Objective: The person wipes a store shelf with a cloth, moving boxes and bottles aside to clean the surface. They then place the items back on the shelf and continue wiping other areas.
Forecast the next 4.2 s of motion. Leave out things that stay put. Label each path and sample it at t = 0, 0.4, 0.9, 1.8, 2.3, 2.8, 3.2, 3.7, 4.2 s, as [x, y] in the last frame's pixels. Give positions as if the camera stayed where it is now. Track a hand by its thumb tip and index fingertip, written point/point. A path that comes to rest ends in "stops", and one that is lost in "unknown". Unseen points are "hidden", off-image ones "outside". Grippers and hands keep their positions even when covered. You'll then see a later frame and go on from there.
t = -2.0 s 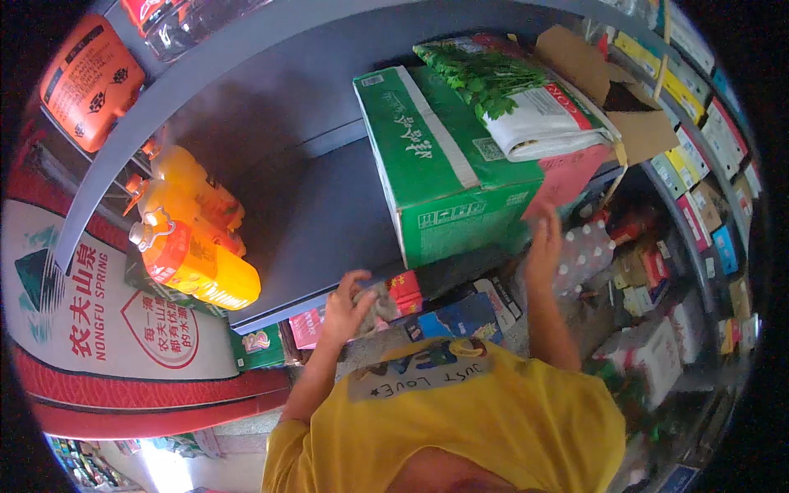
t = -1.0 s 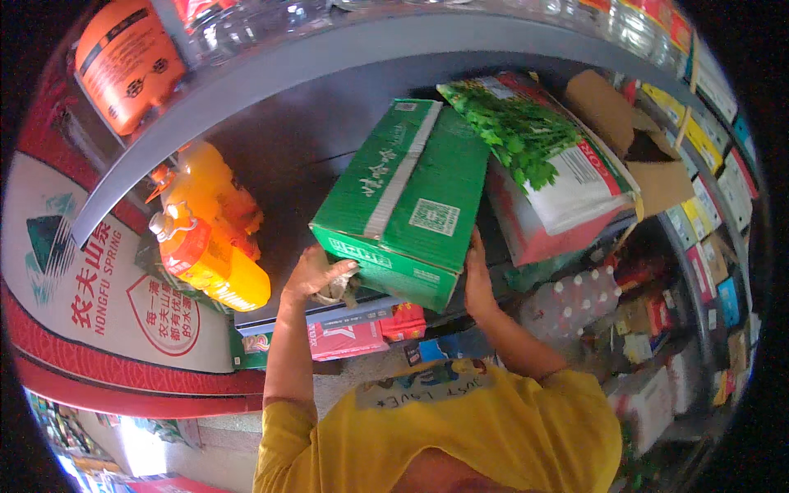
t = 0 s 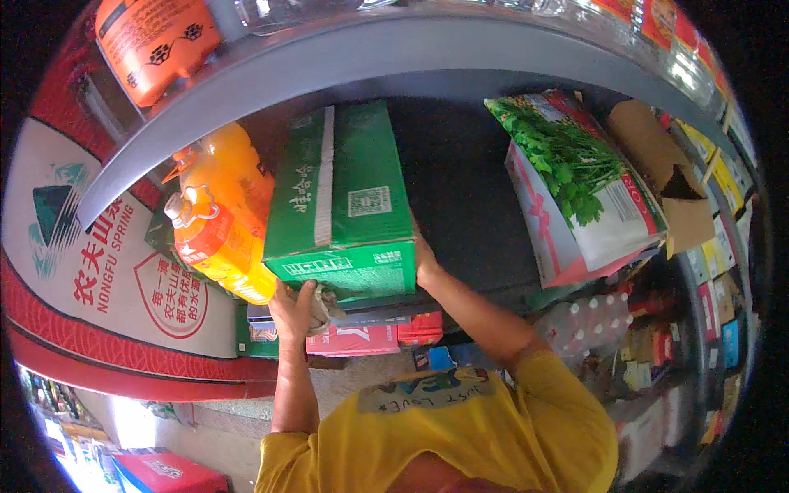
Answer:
gray wiping cloth: [320, 308] [317, 303] [386, 318] [351, 126] [367, 113] [349, 119] [304, 131] [298, 249] [358, 145]
left hand: [307, 284]/[293, 277] [308, 279]/[292, 272] [352, 307]/[340, 260] [364, 262]/[341, 218] [361, 260]/[338, 219] [360, 260]/[339, 220] [365, 261]/[345, 220] [294, 263]/[250, 232] [302, 234]/[281, 203]
right hand: [407, 218]/[394, 205] [406, 213]/[392, 202] [398, 339]/[396, 294] [358, 119]/[343, 114] [374, 104]/[377, 94] [326, 81]/[328, 73] [307, 130]/[303, 118] [324, 249]/[295, 246] [368, 154]/[366, 142]

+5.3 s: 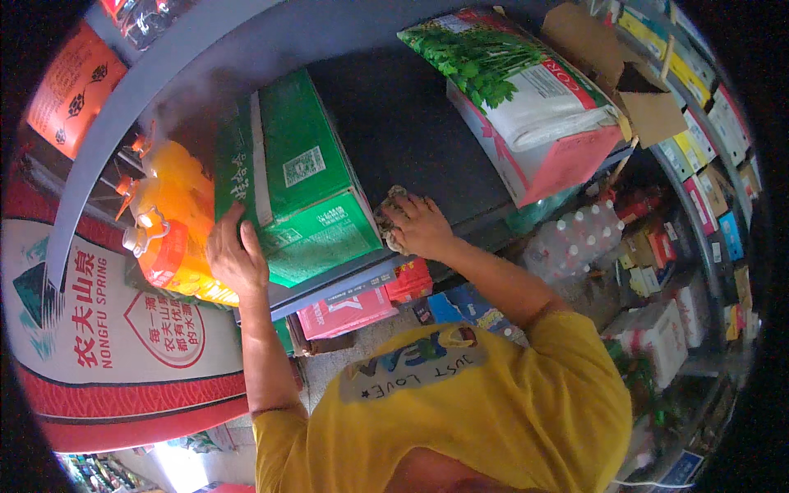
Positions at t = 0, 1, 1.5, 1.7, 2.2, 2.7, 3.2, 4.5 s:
gray wiping cloth: [391, 222] [398, 120] [428, 118] [447, 136] [472, 223] [438, 138] [394, 153] [405, 243]
left hand: [245, 221]/[239, 208] [244, 237]/[240, 224] [241, 234]/[238, 221] [242, 228]/[239, 217] [243, 224]/[241, 216] [242, 229]/[244, 219] [239, 235]/[241, 223] [238, 229]/[241, 216]
right hand: [396, 233]/[388, 209] [403, 118]/[398, 110] [433, 123]/[429, 114] [446, 143]/[441, 131] [477, 223]/[478, 211] [435, 141]/[443, 123] [402, 165]/[391, 155] [419, 254]/[408, 242]

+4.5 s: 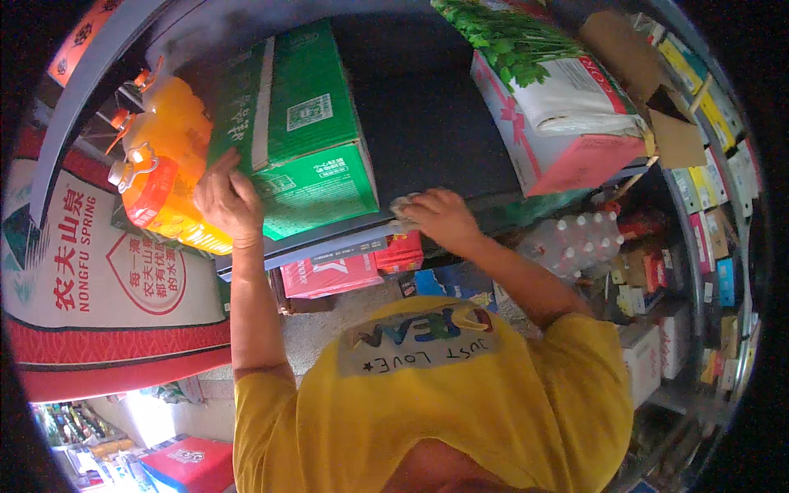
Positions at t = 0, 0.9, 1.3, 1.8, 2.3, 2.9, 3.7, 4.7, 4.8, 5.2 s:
gray wiping cloth: [404, 212] [229, 272] [332, 253] [465, 175] [437, 95] [432, 87] hidden [507, 204] [559, 217] [604, 185]
pink and white cardboard box: [555, 145] [555, 145] [555, 145] [555, 145] [555, 145] [555, 145] [555, 145] [555, 145] [555, 145] [580, 161]
left hand: [231, 171]/[236, 158] [241, 168]/[244, 155] [231, 175]/[233, 161] [230, 174]/[231, 161] [235, 182]/[234, 167] [236, 184]/[234, 170] [237, 189]/[236, 173] [247, 186]/[241, 174] [319, 206]/[304, 185] [545, 168]/[522, 120]
right hand: [417, 225]/[407, 211] [238, 261]/[234, 262] [345, 260]/[335, 251] [471, 189]/[477, 166] [442, 97]/[445, 86] [436, 78]/[440, 70] [375, 86]/[377, 72] [518, 210]/[518, 197] [571, 215]/[572, 206] [604, 174]/[619, 159]

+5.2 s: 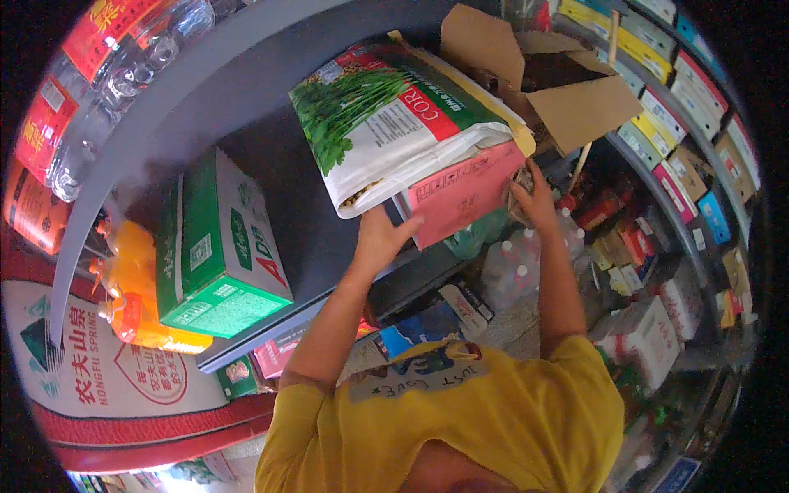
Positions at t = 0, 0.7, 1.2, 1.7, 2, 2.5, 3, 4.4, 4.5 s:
gray wiping cloth: [519, 197] [474, 213] [495, 210] [512, 207] [502, 191] [484, 176] [468, 187] [424, 221] [417, 225]
green and white coriander seed bag: [397, 121] [388, 122] [387, 135] [336, 147] [200, 226] [171, 246] stops
pink and white cardboard box: [459, 195] [419, 198] [406, 229] [406, 229] [406, 229] [400, 151] [400, 148] [340, 190] [335, 190]
left hand: [421, 219]/[387, 179] [352, 181]/[349, 165] [275, 174]/[303, 155] [224, 202]/[229, 167] [131, 282]/[131, 256] [183, 313]/[160, 282] [335, 158]/[334, 140] [284, 234]/[253, 220] [281, 236]/[254, 220]
right hand: [513, 186]/[529, 161] [465, 192]/[481, 180] [524, 157]/[505, 146] [540, 163]/[511, 152] [514, 155]/[504, 140] [457, 168]/[469, 127] [457, 156]/[460, 136] [405, 192]/[413, 154] [404, 194]/[415, 151]

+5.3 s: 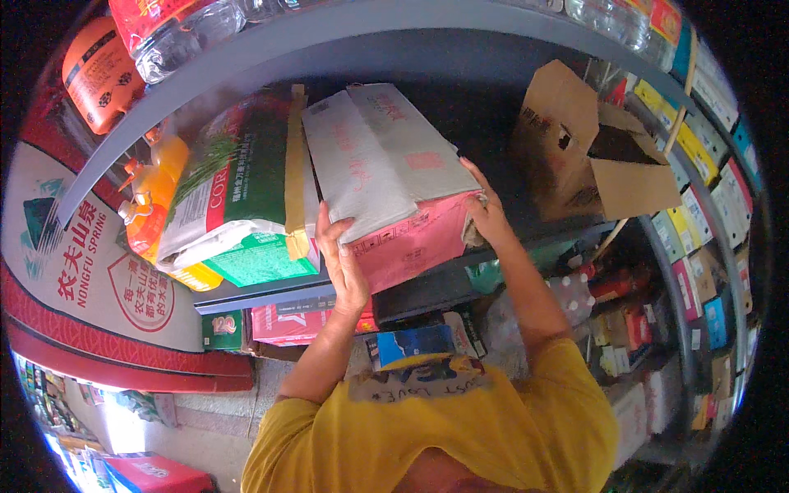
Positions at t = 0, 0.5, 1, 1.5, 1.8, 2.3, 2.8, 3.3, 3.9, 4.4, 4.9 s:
gray wiping cloth: [475, 224] [443, 242] [443, 150] [391, 145] [384, 98] [381, 115] [442, 196] [343, 97] [318, 166] [373, 226] [476, 232]
left hand: [347, 247]/[351, 222] [303, 226]/[308, 208] [324, 262]/[304, 237] [349, 238]/[342, 212] [353, 238]/[346, 216] [355, 230]/[345, 212] [350, 229]/[344, 210] [361, 234]/[358, 213] [353, 247]/[308, 198] [348, 235]/[310, 189] [327, 282]/[300, 259]
right hand: [469, 200]/[465, 165] [438, 219]/[452, 181] [441, 146]/[429, 101] [397, 141]/[376, 132] [393, 94]/[386, 86] [389, 117]/[384, 112] [448, 173]/[424, 160] [342, 104]/[341, 91] [348, 188]/[324, 176] [408, 207]/[377, 213] [476, 256]/[489, 236]

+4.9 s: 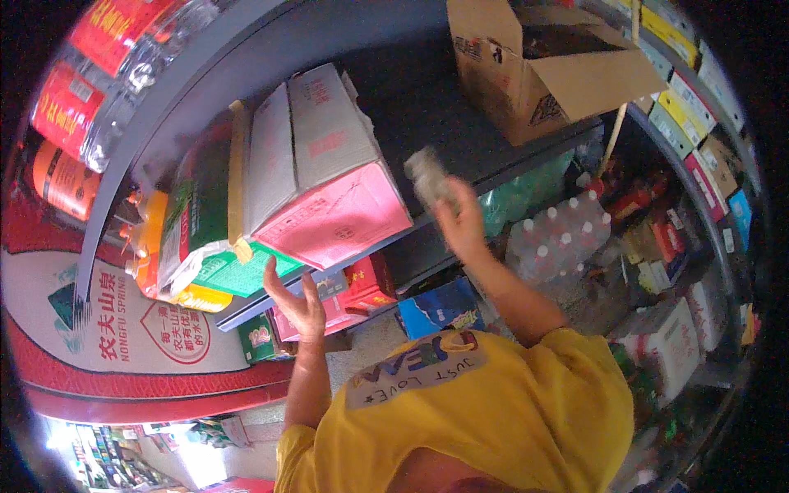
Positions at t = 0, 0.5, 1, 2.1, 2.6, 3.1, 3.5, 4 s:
gray wiping cloth: [429, 179] [401, 214] [388, 206] [429, 183] [449, 160] [407, 143] [384, 117] [409, 96]
left hand: [303, 271]/[272, 258] [325, 256]/[306, 254] [318, 244]/[289, 249] [344, 252]/[340, 249] [385, 256]/[385, 247] [416, 247]/[427, 233] [421, 254]/[431, 235] [422, 250]/[431, 237]
right hand: [438, 203]/[444, 179] [390, 224]/[399, 184] [378, 216]/[389, 181] [423, 201]/[417, 185] [445, 181]/[442, 166] [391, 169]/[379, 154] [365, 137]/[359, 125] [389, 99]/[387, 92]

